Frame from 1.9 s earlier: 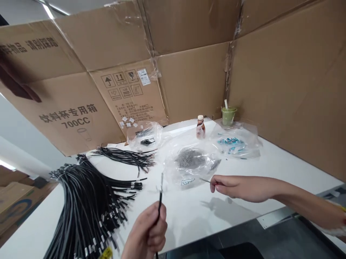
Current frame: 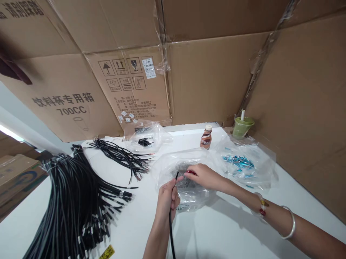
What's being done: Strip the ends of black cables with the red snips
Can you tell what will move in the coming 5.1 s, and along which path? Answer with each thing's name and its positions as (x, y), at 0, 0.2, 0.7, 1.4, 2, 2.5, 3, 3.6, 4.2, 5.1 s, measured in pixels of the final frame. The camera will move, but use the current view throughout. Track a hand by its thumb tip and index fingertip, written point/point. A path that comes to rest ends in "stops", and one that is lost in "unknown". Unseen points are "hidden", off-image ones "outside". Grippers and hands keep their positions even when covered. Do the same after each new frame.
red thread snips: (189, 173) (187, 172) (188, 166) (187, 170) (189, 168) (185, 166) (184, 164) (185, 167) (185, 168) (187, 171)
black cable: (171, 201) (173, 201) (175, 199) (175, 198) (176, 197) (175, 193) (175, 178) (169, 195) (171, 197) (166, 202)
left hand: (176, 174)/(182, 179) (175, 175)/(182, 180) (177, 175)/(183, 184) (180, 180)/(181, 184) (177, 180)/(175, 178) (178, 182)/(173, 177) (177, 179)/(172, 177) (176, 174)/(176, 178) (181, 175)/(179, 180) (175, 175)/(179, 181)
right hand: (185, 173)/(190, 180) (184, 174)/(191, 180) (186, 167)/(191, 173) (184, 172)/(192, 178) (186, 173)/(194, 174) (181, 171)/(186, 170) (181, 169)/(185, 166) (185, 171)/(192, 172) (186, 176)/(190, 172) (184, 173)/(190, 176)

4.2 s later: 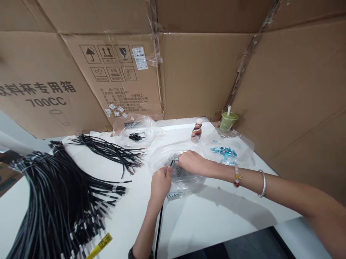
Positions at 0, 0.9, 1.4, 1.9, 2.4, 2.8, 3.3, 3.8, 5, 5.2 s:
red thread snips: (178, 160) (180, 162) (179, 160) (182, 158) (178, 162) (179, 157) (180, 163) (200, 180) (189, 181) (187, 177)
black cable: (165, 187) (160, 192) (161, 191) (161, 188) (160, 192) (160, 189) (168, 193) (165, 195) (163, 200) (165, 194)
left hand: (174, 167)/(172, 171) (168, 166)/(173, 172) (169, 166)/(172, 171) (167, 165)/(169, 169) (165, 169)/(164, 172) (166, 169)/(166, 172) (171, 167)/(177, 175) (166, 182)/(174, 184) (165, 193)/(170, 181) (169, 189)/(173, 182)
right hand: (179, 167)/(182, 164) (177, 164)/(182, 167) (177, 163)/(183, 167) (181, 160)/(186, 164) (174, 164)/(181, 169) (177, 158)/(182, 164) (178, 166)/(184, 171) (193, 184)/(205, 191) (189, 182)/(193, 187) (185, 178)/(192, 184)

